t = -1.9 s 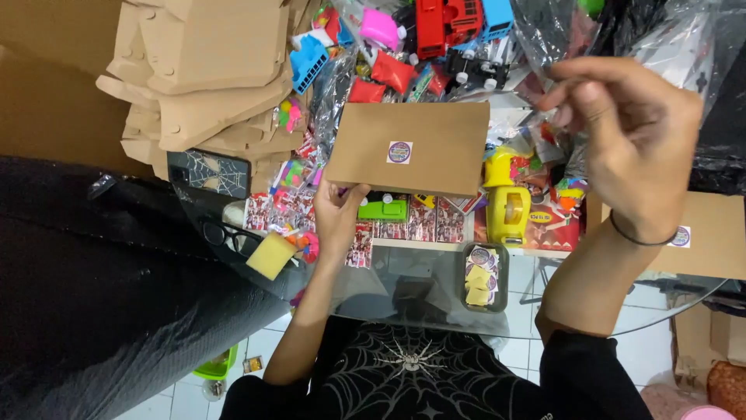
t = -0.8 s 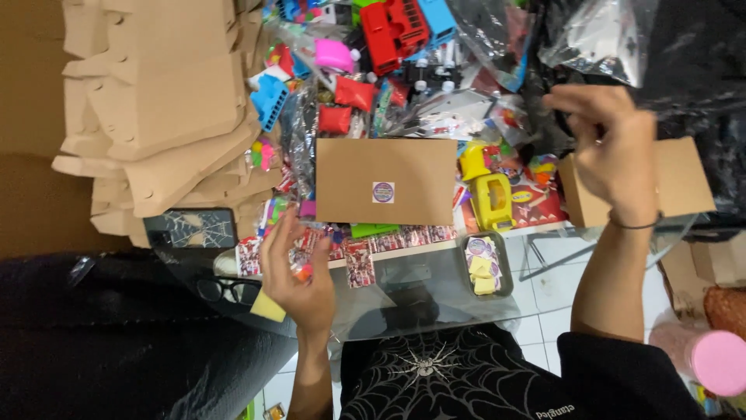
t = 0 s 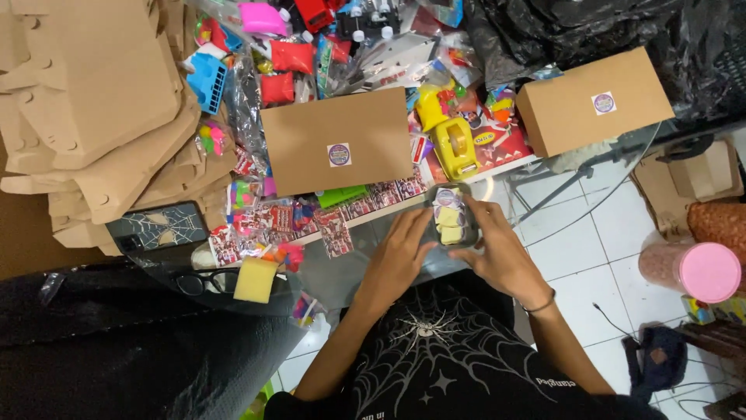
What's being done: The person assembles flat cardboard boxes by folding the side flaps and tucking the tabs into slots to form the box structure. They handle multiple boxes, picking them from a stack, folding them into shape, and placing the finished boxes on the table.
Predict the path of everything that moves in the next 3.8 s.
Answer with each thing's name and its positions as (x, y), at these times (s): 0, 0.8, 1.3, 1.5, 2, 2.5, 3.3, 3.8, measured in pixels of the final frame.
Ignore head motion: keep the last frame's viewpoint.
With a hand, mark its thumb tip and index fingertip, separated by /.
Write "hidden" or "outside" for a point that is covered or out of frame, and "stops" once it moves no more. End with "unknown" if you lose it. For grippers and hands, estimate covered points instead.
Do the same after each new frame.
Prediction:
left hand: (433, 241)/(432, 210) (454, 161)/(464, 129) (455, 164)/(462, 127) (460, 160)/(461, 127) (462, 157)/(460, 128) (462, 154)/(464, 137) (462, 155)/(466, 127) (461, 157)/(467, 128)
right hand: (451, 254)/(465, 198) (463, 162)/(467, 161) (465, 158)/(464, 159) (466, 160)/(464, 160) (467, 159)/(466, 163) (471, 166)/(470, 175) (471, 175)/(468, 180) (471, 175)/(467, 178)

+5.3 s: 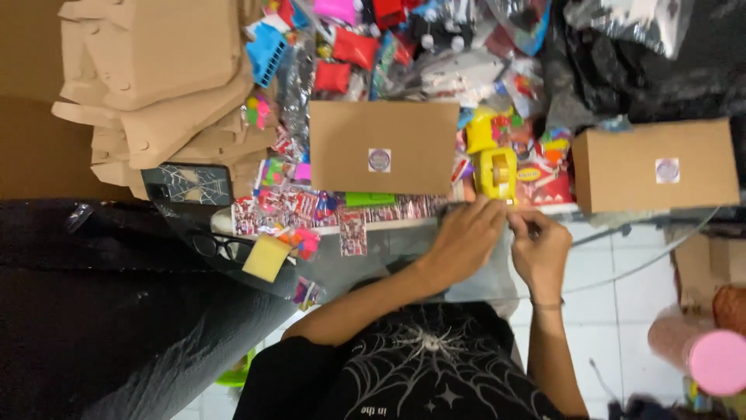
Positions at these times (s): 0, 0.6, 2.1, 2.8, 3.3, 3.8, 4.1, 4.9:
closed cardboard box with purple sticker: (384, 147) (384, 147) outside outside outside outside stops
left hand: (491, 233)/(502, 217) (444, 230)/(455, 222) (322, 70)/(244, 16) (292, 72)/(245, 53) (308, 79)/(243, 45) (322, 86)/(249, 55) (324, 93)/(247, 58) (305, 89)/(272, 54)
right hand: (512, 213)/(511, 217) (452, 164)/(470, 130) outside (395, 104)/(433, 49) (392, 80)/(451, 86) (390, 75)/(453, 84) (390, 73)/(454, 85) (397, 76)/(455, 97)

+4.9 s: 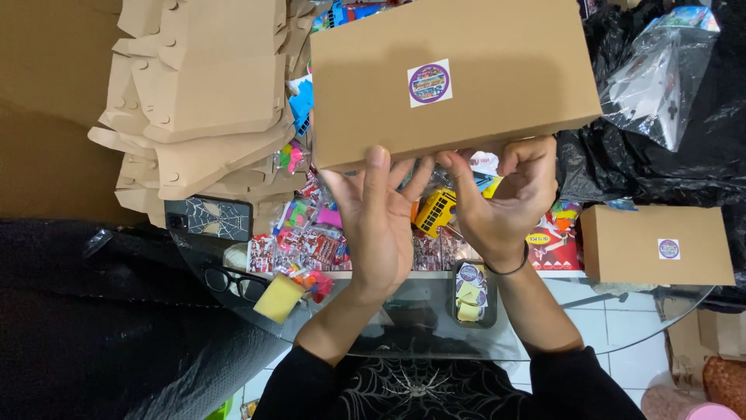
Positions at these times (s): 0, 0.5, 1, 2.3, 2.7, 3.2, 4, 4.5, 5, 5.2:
closed cardboard box with purple sticker: (452, 79) (446, 76) (459, 81) (436, 80) (432, 79) (422, 75) (420, 76) (448, 75) (459, 94) (472, 113)
left hand: (374, 159)/(340, 122) (364, 154)/(329, 114) (361, 164)/(337, 120) (365, 154)/(327, 117) (362, 158)/(323, 120) (357, 154)/(303, 114) (356, 158)/(313, 120) (330, 156)/(309, 108) (341, 162)/(335, 118) (367, 180)/(361, 136)
right hand: (448, 151)/(502, 177) (465, 154)/(511, 170) (441, 162)/(514, 175) (503, 138)/(587, 89) (541, 125)/(561, 111) (498, 129)/(548, 88) (546, 137)/(554, 108) (628, 132)/(608, 104) (611, 162)/(625, 127) (635, 197)/(645, 161)

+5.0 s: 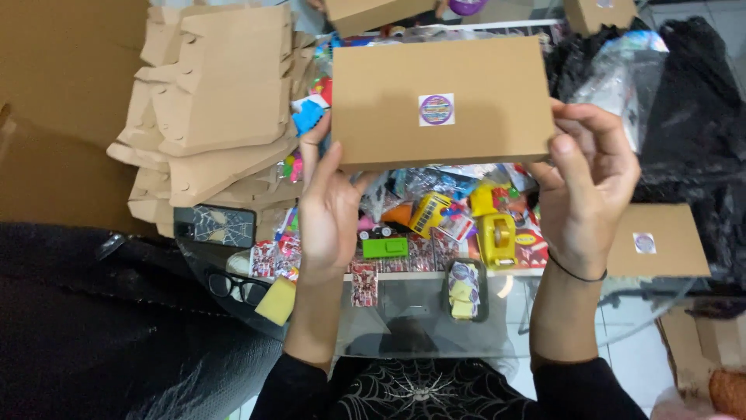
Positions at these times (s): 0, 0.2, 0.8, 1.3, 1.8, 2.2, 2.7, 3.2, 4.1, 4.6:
closed cardboard box with purple sticker: (441, 103) (460, 121) (636, 251) (658, 242) (654, 236) (643, 242) stops
foldable cardboard box blank: (226, 82) (226, 82) (226, 82) (226, 82) (226, 82) (226, 82) (226, 82) (226, 82) (227, 104) (303, 178)
left hand: (338, 148)/(332, 114) (360, 163)/(354, 129) (580, 294)/(553, 237) (638, 281)/(600, 236) (617, 272)/(583, 224) (564, 191)/(596, 178) unknown
right hand: (559, 139)/(569, 112) (582, 168)/(589, 140) outside outside outside (559, 302)/(546, 287) (363, 326)/(332, 317) (327, 295)/(315, 288) (246, 103)/(247, 104) (411, 168)/(368, 165)

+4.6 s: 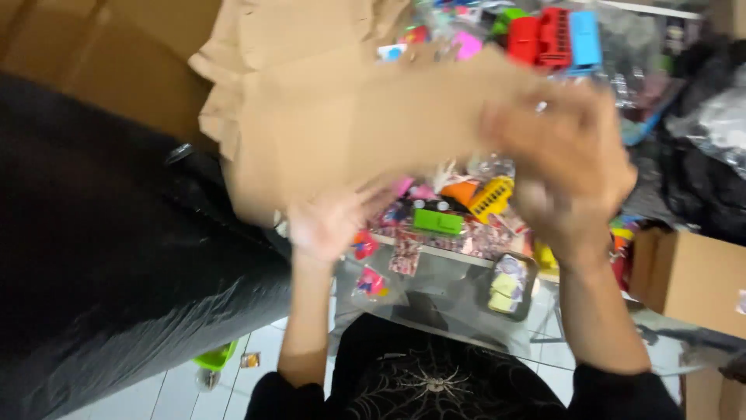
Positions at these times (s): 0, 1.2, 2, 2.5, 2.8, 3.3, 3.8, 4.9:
foldable cardboard box blank: (379, 128) (538, 111) (544, 116) (541, 118) (543, 117) (527, 119) (527, 130) (529, 147)
left hand: (275, 166)/(359, 148) (432, 95)/(432, 54) (455, 63)/(456, 4) (454, 58)/(453, 18) (457, 61)/(463, 52) (445, 61)/(434, 62) (455, 70)/(442, 68) (469, 67)/(481, 59)
right hand: (530, 136)/(485, 120) (647, 102)/(657, 60) (685, 79)/(676, 63) (714, 79)/(662, 95) (722, 68)/(702, 60) (663, 100)/(671, 56) (677, 78)/(669, 67) (637, 93)/(646, 86)

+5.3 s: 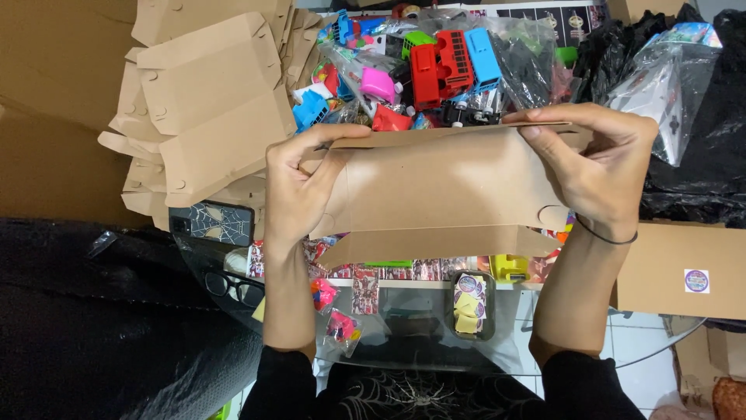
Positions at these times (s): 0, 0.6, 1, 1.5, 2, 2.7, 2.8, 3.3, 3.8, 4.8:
foldable cardboard box blank: (437, 192) (439, 195) (438, 198) (440, 197) (435, 199) (434, 195) (435, 195) (422, 177) (408, 165) (378, 205)
left hand: (345, 149)/(365, 131) (354, 147)/(367, 131) (359, 148)/(369, 140) (361, 153)/(374, 133) (353, 154)/(369, 139) (337, 160)/(370, 138) (335, 163)/(371, 137) (341, 135)/(349, 125) (326, 127)/(237, 94) (434, 169)/(437, 167)
right hand: (525, 124)/(530, 117) (523, 134)/(522, 129) (532, 129)/(520, 142) (533, 132)/(516, 130) (534, 137)/(507, 134) (520, 122)/(507, 125) (535, 129)/(508, 127) (504, 139)/(528, 72) (518, 111)/(517, 114) (468, 159)/(473, 161)

